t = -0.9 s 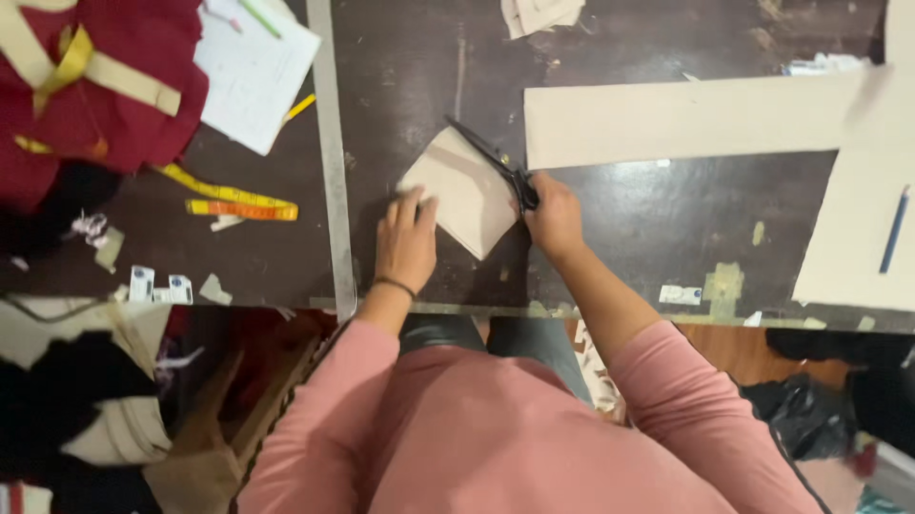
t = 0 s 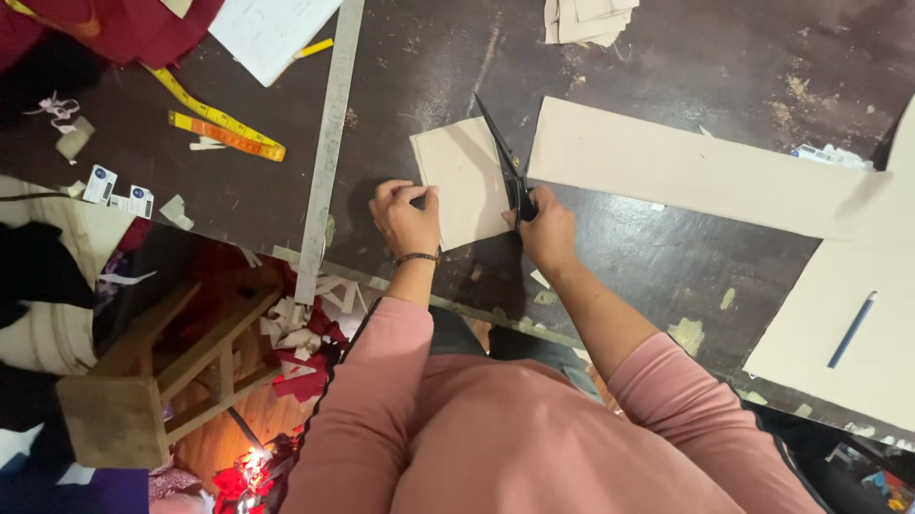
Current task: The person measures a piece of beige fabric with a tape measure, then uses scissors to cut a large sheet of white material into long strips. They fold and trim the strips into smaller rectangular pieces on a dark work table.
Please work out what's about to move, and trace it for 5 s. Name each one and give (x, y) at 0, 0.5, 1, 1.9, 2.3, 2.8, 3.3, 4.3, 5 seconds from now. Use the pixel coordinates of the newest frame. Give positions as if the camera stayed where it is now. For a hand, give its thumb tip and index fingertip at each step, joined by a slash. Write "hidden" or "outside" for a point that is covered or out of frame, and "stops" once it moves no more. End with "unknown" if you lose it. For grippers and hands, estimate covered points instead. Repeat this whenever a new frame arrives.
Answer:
black scissors: (510, 168) (510, 170) (519, 174) (538, 227) (532, 307) (523, 278) (517, 264) (513, 239) (502, 215)
left hand: (435, 191)/(426, 193) (433, 194)/(426, 196) (429, 192)/(423, 195) (461, 220)/(460, 161) (473, 236)/(465, 161) stops
right hand: (507, 216)/(529, 209) (508, 216)/(528, 210) (506, 215)/(530, 209) (517, 260)/(545, 268) (515, 343)/(540, 350) (503, 310)/(526, 319) (499, 295)/(523, 307) (496, 268)/(521, 283) (492, 256)/(510, 257)

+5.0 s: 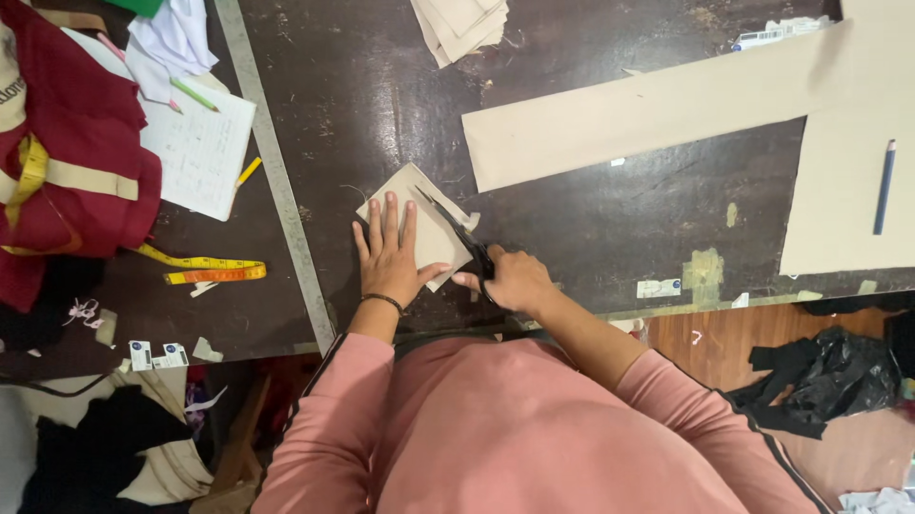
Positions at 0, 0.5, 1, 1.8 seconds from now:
black scissors: (466, 238) (463, 233) (459, 223) (540, 259)
left hand: (450, 267)/(412, 205) (451, 268)/(412, 205) (449, 268)/(412, 204) (391, 213)/(372, 184)
right hand: (472, 280)/(492, 270) (481, 273)/(486, 259) (454, 251)/(483, 251) (572, 299)/(574, 277)

